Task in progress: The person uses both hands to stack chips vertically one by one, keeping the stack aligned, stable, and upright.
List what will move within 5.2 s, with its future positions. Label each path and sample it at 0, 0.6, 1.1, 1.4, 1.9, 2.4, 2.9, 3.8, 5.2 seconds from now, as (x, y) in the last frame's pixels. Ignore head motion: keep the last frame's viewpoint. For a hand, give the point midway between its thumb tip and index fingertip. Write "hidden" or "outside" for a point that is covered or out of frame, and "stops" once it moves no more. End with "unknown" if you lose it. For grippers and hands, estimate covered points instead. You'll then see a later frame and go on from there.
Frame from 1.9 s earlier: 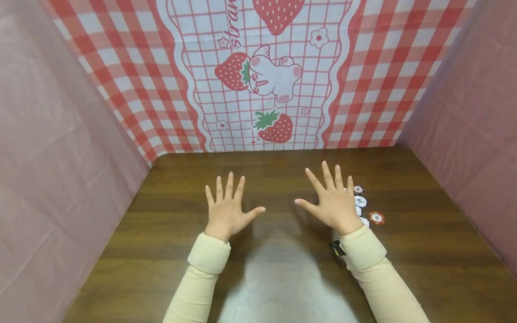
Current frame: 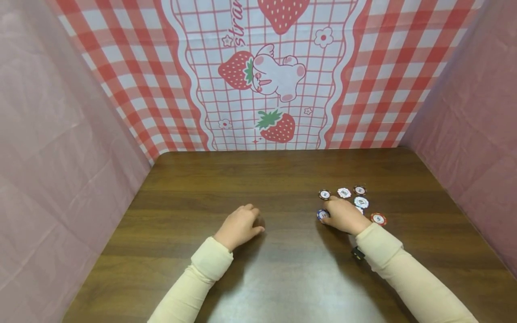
dark purple poker chip: (322, 215) (321, 216) (314, 220) (306, 224) (293, 230) (285, 233) stops
left hand: (267, 223) (270, 226) (276, 227) (280, 227) (285, 230) (287, 232) stops
right hand: (328, 216) (328, 218) (319, 221) (311, 224) (299, 231) (290, 234) (288, 235) (297, 229) (340, 216)

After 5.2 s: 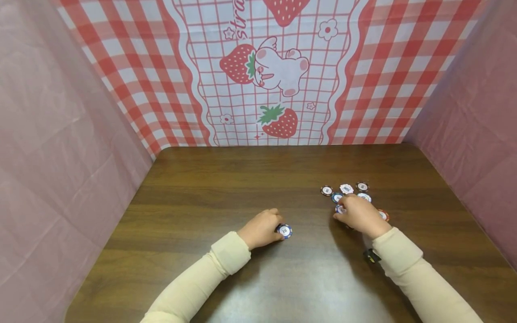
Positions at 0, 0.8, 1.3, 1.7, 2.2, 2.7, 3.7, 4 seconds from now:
blue poker chip: (341, 210) (341, 210) (341, 210) (336, 209) (320, 211) (307, 216) (291, 230) (289, 230)
right hand: (342, 213) (347, 214) (347, 213) (342, 211) (325, 211) (313, 216) (297, 230) (295, 231)

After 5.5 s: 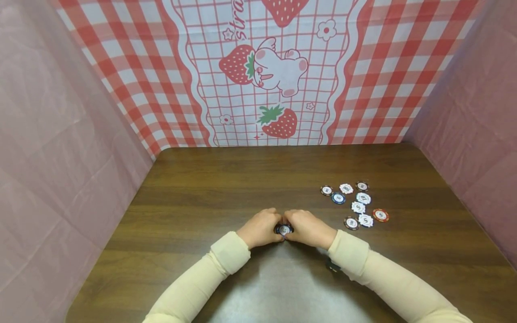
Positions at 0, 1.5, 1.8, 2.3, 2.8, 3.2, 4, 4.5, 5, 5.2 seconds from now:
dark brown poker chip: (351, 223) (351, 223) (351, 223) (351, 223) (350, 222) (339, 218) (311, 217) (294, 221) (288, 225) (288, 226)
right hand: (291, 231) (345, 213) (353, 221) (356, 227) (355, 225) (345, 220) (317, 217) (301, 221) (295, 227) (294, 227)

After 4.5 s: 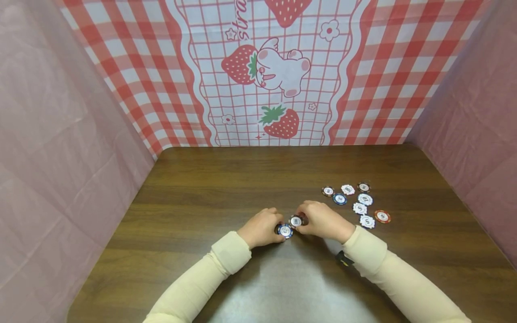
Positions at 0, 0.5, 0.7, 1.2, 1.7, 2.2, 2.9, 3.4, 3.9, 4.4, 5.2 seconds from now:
dark brown poker chip: (296, 222) (290, 225) (289, 227) (286, 229) stops
right hand: (302, 222) (296, 227) (296, 227) (294, 231) (293, 232) (293, 232) (302, 222) (327, 213) (362, 214) (371, 224) (371, 226)

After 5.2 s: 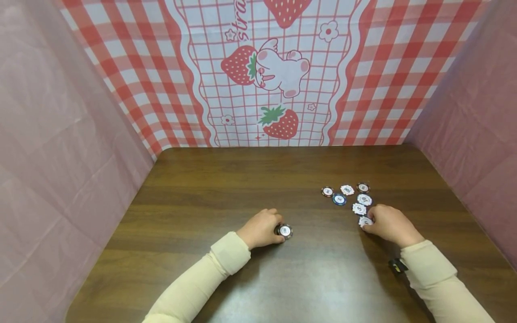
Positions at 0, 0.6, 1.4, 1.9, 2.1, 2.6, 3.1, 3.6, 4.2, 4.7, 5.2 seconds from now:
white poker chip: (365, 222) (356, 216) (326, 211) (306, 214) (300, 217) (290, 226) (287, 230) stops
right hand: (371, 226) (361, 219) (332, 212) (311, 215) (305, 218) (296, 227) (293, 233) (293, 232) (292, 232) (292, 232) (301, 222)

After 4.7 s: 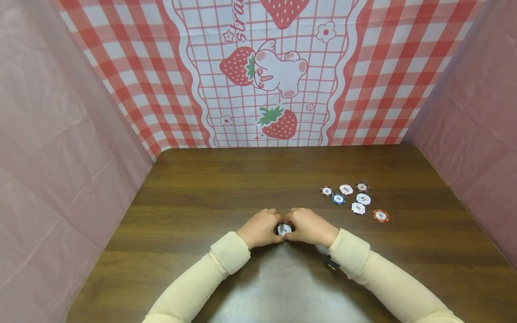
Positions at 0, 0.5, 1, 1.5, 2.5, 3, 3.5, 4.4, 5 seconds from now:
red poker chip: (380, 215) (380, 215) (380, 215) (380, 215) (379, 215) (378, 214) (378, 215) (362, 209) (333, 210)
right hand: (291, 231) (301, 222) (329, 213) (360, 209) (382, 217) (381, 218) (382, 218) (365, 212) (337, 212)

